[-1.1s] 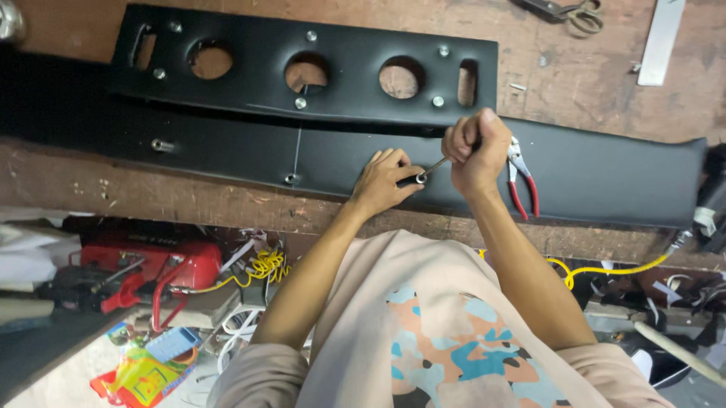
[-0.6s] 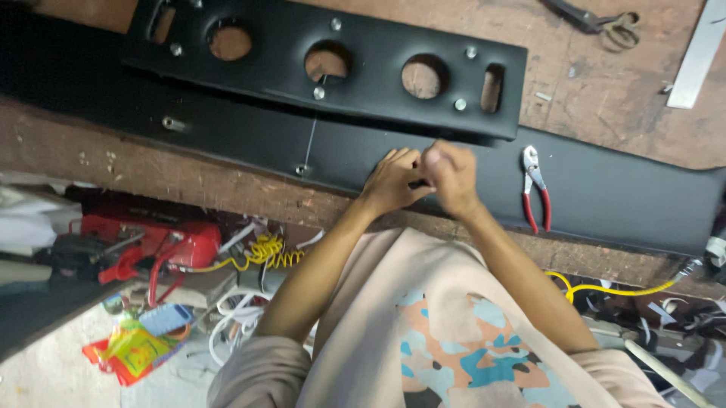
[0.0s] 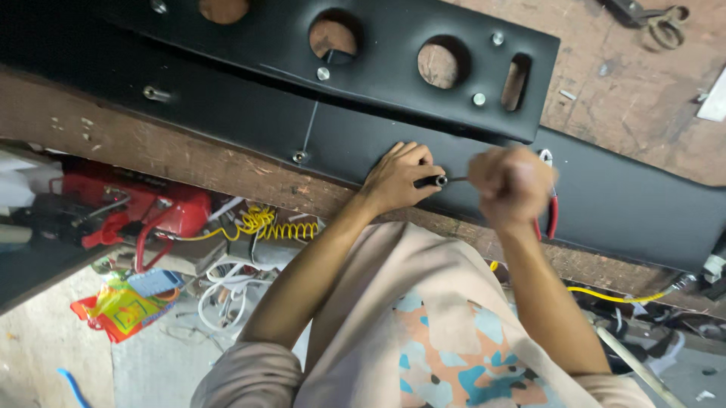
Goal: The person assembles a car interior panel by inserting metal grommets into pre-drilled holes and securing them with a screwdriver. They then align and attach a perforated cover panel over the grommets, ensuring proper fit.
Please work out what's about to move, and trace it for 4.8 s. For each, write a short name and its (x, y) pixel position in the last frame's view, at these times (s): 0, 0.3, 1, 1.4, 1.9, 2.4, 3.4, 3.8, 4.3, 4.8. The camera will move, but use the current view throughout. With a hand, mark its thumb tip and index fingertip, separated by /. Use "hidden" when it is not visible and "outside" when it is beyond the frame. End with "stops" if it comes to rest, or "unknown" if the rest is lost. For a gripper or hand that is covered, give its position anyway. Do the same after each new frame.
black-handled screwdriver: (472, 179) (493, 176) (474, 189) (463, 197) (461, 189) (517, 177) (511, 193) (493, 203) (487, 200) (487, 210)
left hand: (437, 188)/(439, 178) (447, 187)/(448, 176) (449, 189)/(454, 178) (447, 197)/(447, 185) (448, 191)/(447, 182) (454, 182)/(458, 172) (460, 186)/(464, 175) (457, 186)/(464, 174) stops
right hand: (520, 163)/(499, 185) (563, 172)/(531, 192) (468, 195)/(467, 209) (451, 201)/(458, 207) (442, 187)/(451, 200) (594, 171)/(575, 199) (497, 187)/(500, 210) (473, 190)/(482, 208) (471, 186)/(472, 202) (474, 187)/(480, 202)

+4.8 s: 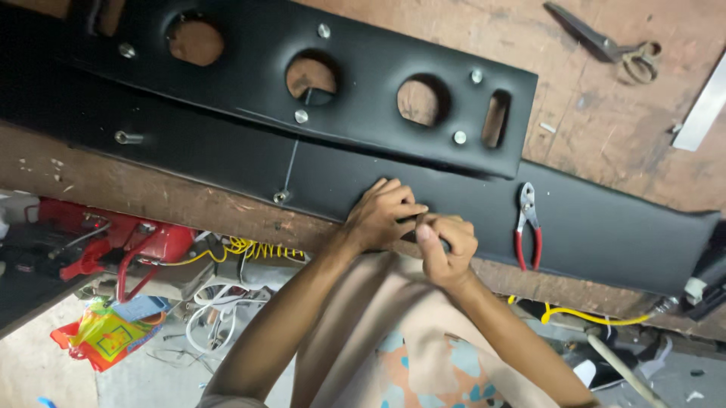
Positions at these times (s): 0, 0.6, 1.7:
black-handled screwdriver: (441, 241) (451, 211) hidden
right hand: (427, 219)/(436, 233) (426, 218)/(454, 214) (440, 225)/(441, 219)

